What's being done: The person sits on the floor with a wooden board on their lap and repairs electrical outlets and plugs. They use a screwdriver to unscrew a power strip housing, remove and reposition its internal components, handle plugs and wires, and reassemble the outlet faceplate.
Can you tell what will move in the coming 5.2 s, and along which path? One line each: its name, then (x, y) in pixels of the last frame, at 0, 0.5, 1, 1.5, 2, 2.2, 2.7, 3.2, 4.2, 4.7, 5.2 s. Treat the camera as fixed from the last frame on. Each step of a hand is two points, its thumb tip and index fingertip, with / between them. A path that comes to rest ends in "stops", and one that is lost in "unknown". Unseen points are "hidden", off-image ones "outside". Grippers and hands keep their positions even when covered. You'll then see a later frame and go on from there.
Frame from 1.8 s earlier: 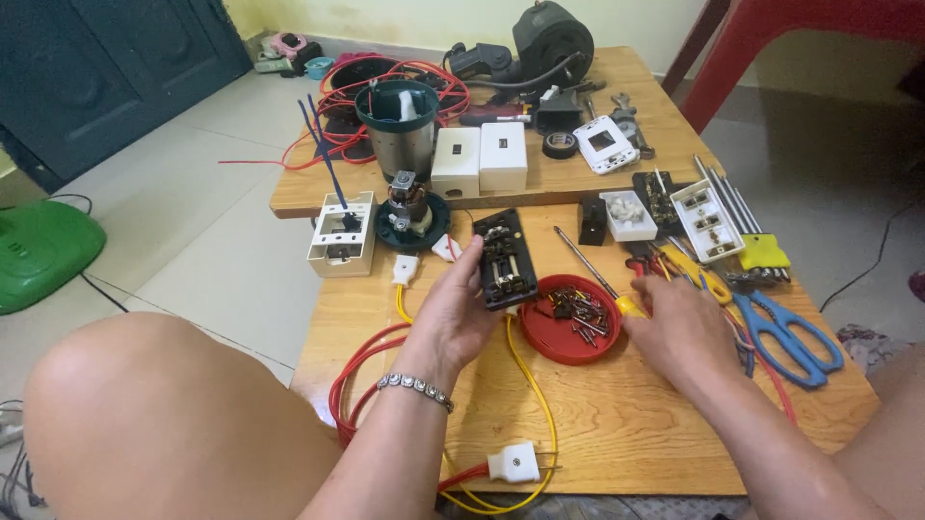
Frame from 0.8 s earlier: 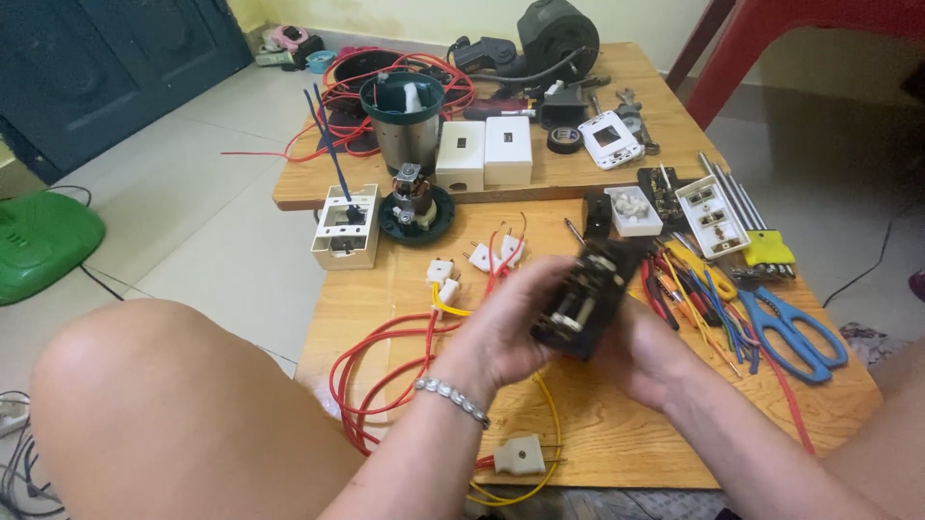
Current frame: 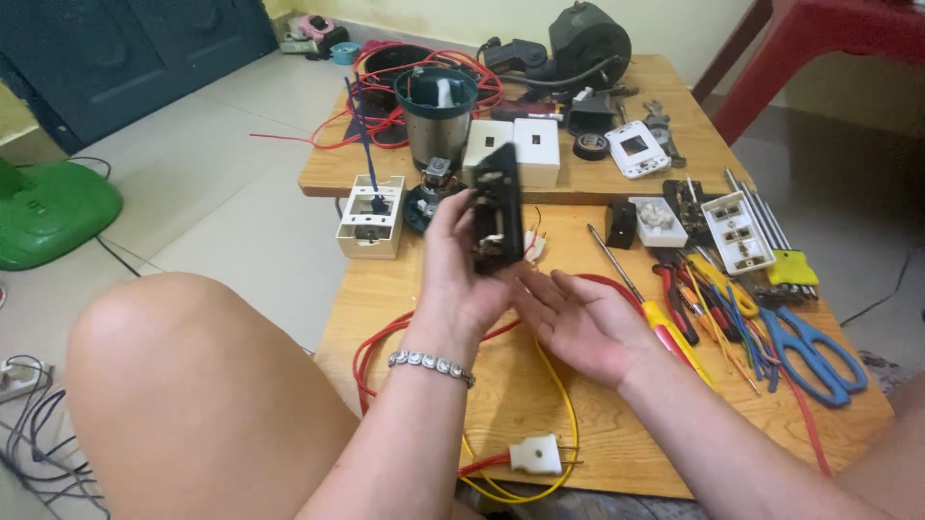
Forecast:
black outlet base with brass contacts: (496, 209) (468, 215) (480, 228) (549, 272) (544, 277) (556, 286) (559, 294) (570, 301) (592, 259) (577, 261) (558, 236)
yellow cord with white plug: (552, 374) (553, 374) (545, 356) (548, 362) (552, 372) stops
left hand: (469, 188)/(489, 196) (436, 198)/(452, 198) (456, 207)/(471, 213) (553, 231)/(548, 247) (532, 257)/(556, 279) (544, 263)/(579, 291) (555, 253)/(577, 291) (577, 266)/(586, 298) (607, 272)/(559, 220) (596, 260)/(584, 289) (563, 245)/(566, 270)
right hand: (557, 272)/(533, 268) (532, 270)/(516, 274) (533, 262)/(532, 269) (606, 264)/(611, 263) (612, 274)/(603, 268) (609, 281)/(606, 276) (613, 290)/(611, 281) (610, 287)/(614, 284) (642, 265)/(637, 271) (619, 278)/(616, 279) (626, 261)/(619, 269)

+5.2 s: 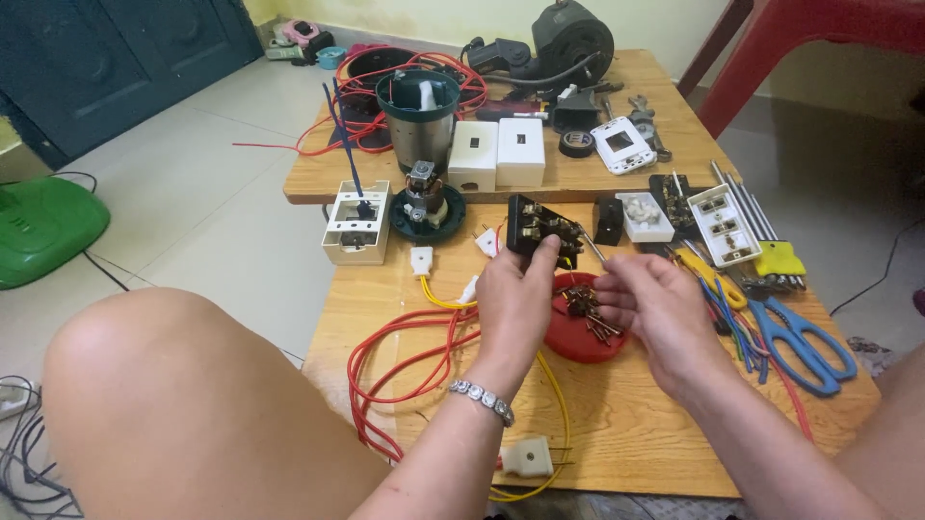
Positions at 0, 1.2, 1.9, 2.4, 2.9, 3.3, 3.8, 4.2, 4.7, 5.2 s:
black outlet base with brass contacts: (545, 233) (551, 238) (538, 236) (545, 240) (564, 244) (566, 246) (571, 245) (569, 246) (565, 247) (561, 245)
left hand: (549, 241)/(554, 266) (554, 248)/(560, 281) (547, 251)/(550, 284) (552, 249)/(556, 273) (586, 276)/(571, 271) (587, 277)/(580, 277) (584, 280)/(580, 277) (583, 279)/(582, 273) (578, 272)/(570, 264) (576, 270)/(570, 261)
right hand: (614, 255)/(608, 263) (584, 276)/(566, 290) (584, 294)/(579, 294) (605, 276)/(599, 268) (606, 270)/(607, 263) (617, 258)/(612, 254) (614, 261)/(612, 257) (607, 263)/(609, 259) (606, 264)/(607, 256) (602, 271)/(601, 264)

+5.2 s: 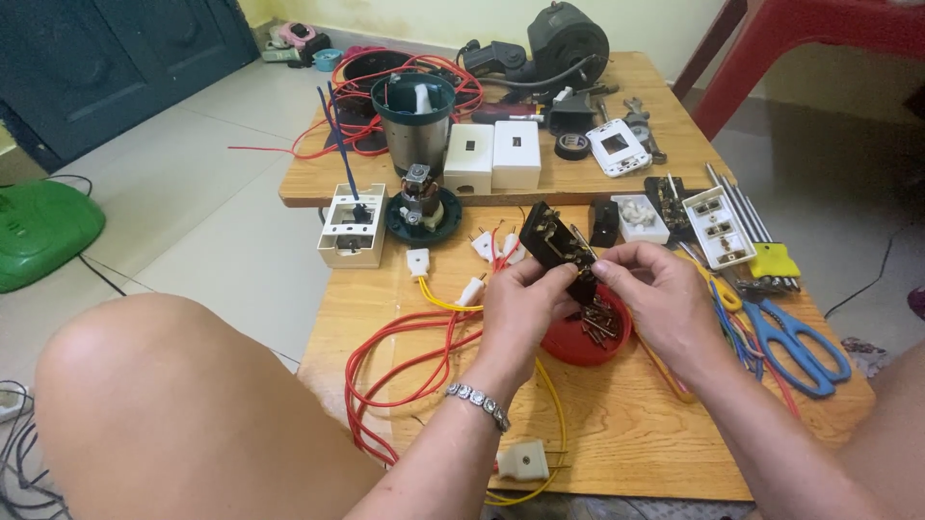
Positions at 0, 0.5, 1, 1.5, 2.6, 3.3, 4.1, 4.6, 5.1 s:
left hand: (573, 272)/(566, 263) (574, 278)/(569, 264) (583, 282)/(577, 270) (575, 277)/(570, 267) (561, 263)/(552, 257) (560, 264)/(514, 238) (557, 273)/(556, 258) (552, 265)/(553, 258) (551, 262)/(550, 259)
right hand: (598, 273)/(597, 266) (602, 268)/(602, 262) (601, 260)/(604, 259) (595, 265)/(598, 262) (598, 251)/(600, 247) (619, 264)/(610, 263) (609, 267)/(605, 267) (599, 272)/(597, 273) (598, 272)/(591, 274)

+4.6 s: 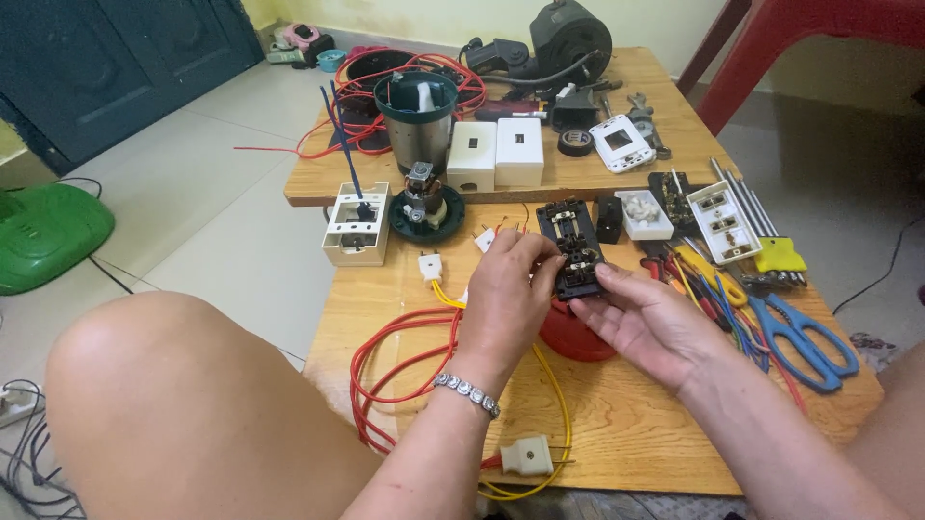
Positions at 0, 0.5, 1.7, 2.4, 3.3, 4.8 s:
black outlet base with brass contacts: (571, 248) (569, 246) (567, 241) (564, 240) (504, 234) (485, 246)
yellow and red screwdriver: (670, 372) (670, 372) hidden hidden (637, 304) (612, 310)
left hand: (555, 260)/(556, 253) (554, 257)/(553, 254) (549, 259)/(556, 262) (557, 263)/(533, 253) (507, 257)/(505, 247) (497, 267)/(493, 254)
right hand: (603, 267)/(600, 267) (602, 266)/(595, 269) (598, 266)/(599, 254) (596, 268)/(597, 249) (620, 308)/(644, 301) (609, 341)/(623, 320)

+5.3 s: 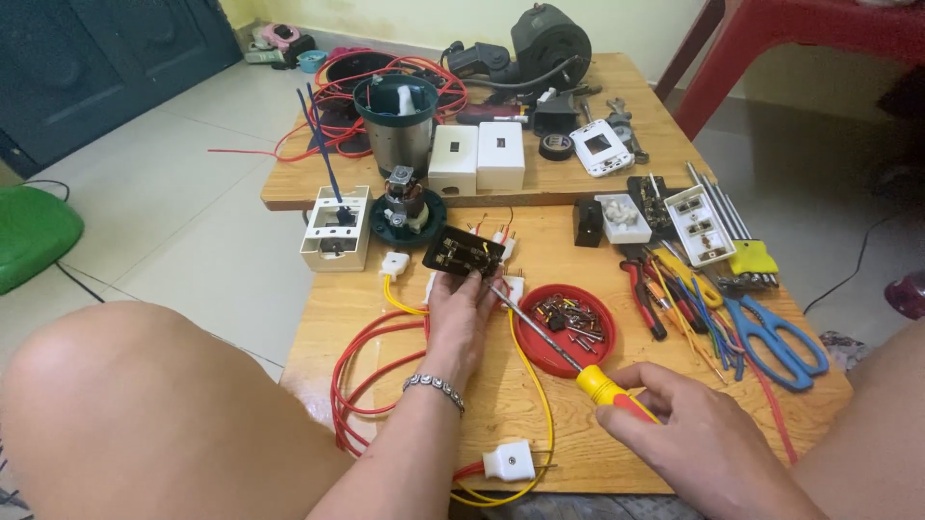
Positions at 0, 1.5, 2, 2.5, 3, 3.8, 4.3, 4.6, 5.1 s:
right hand: (605, 418)/(614, 399) (616, 383)/(596, 406) (616, 378)/(596, 428) (598, 415)/(597, 386) (605, 402)/(605, 383) (612, 396)/(605, 381) (628, 376)/(602, 394) (624, 379)/(598, 398) (628, 366)/(588, 380)

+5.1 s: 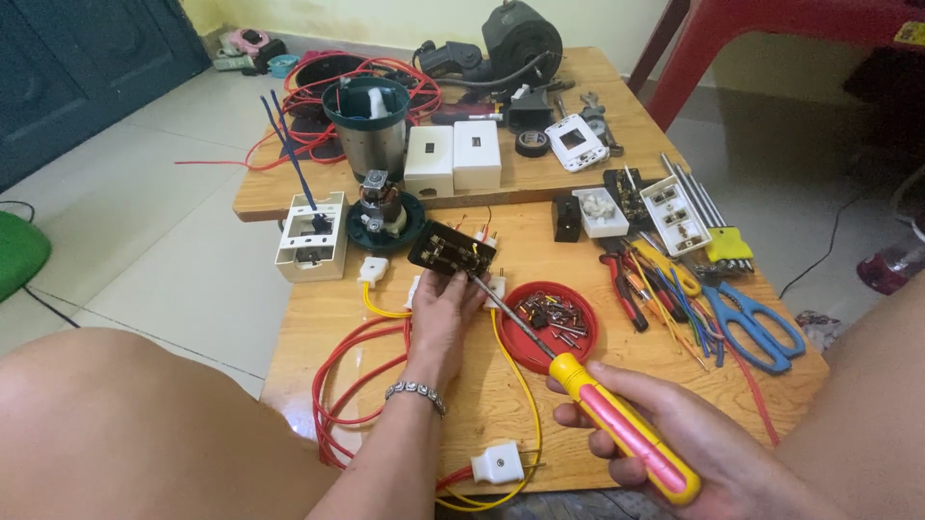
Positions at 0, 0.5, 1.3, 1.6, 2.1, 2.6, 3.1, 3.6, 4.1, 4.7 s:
black outlet base with brass contacts: (452, 251) (449, 249) (450, 225) (436, 237) (448, 242) (501, 242) (510, 255) (490, 273) (474, 284) (469, 281)
yellow and red screwdriver: (567, 370) (568, 361) (598, 347) (614, 296) (588, 294) (528, 256) stops
yellow cord with white plug: (517, 373) (514, 371) (518, 377) (515, 378) (516, 387) (523, 386) (508, 383) stops
white three-socket outlet cover: (675, 215) (675, 215) (675, 215) (675, 215) (675, 215) (675, 215) (675, 215) (675, 215) (658, 222) (650, 233)
left hand: (461, 276)/(462, 261) (457, 274)/(458, 258) (455, 248)/(462, 242) (435, 240)/(432, 250) (452, 242)/(446, 248) (507, 246)/(500, 254) (506, 258)/(500, 258) (480, 254)/(476, 264) (467, 272)/(478, 276) (461, 273)/(473, 276)
right hand: (602, 367)/(565, 383) (606, 368)/(551, 383) (624, 337)/(605, 376) (621, 315)/(626, 281) (592, 309)/(596, 283) (569, 256)/(571, 251) (538, 287)/(533, 265) (523, 310)/(521, 286) (658, 270)/(676, 240) (655, 250)/(693, 249)

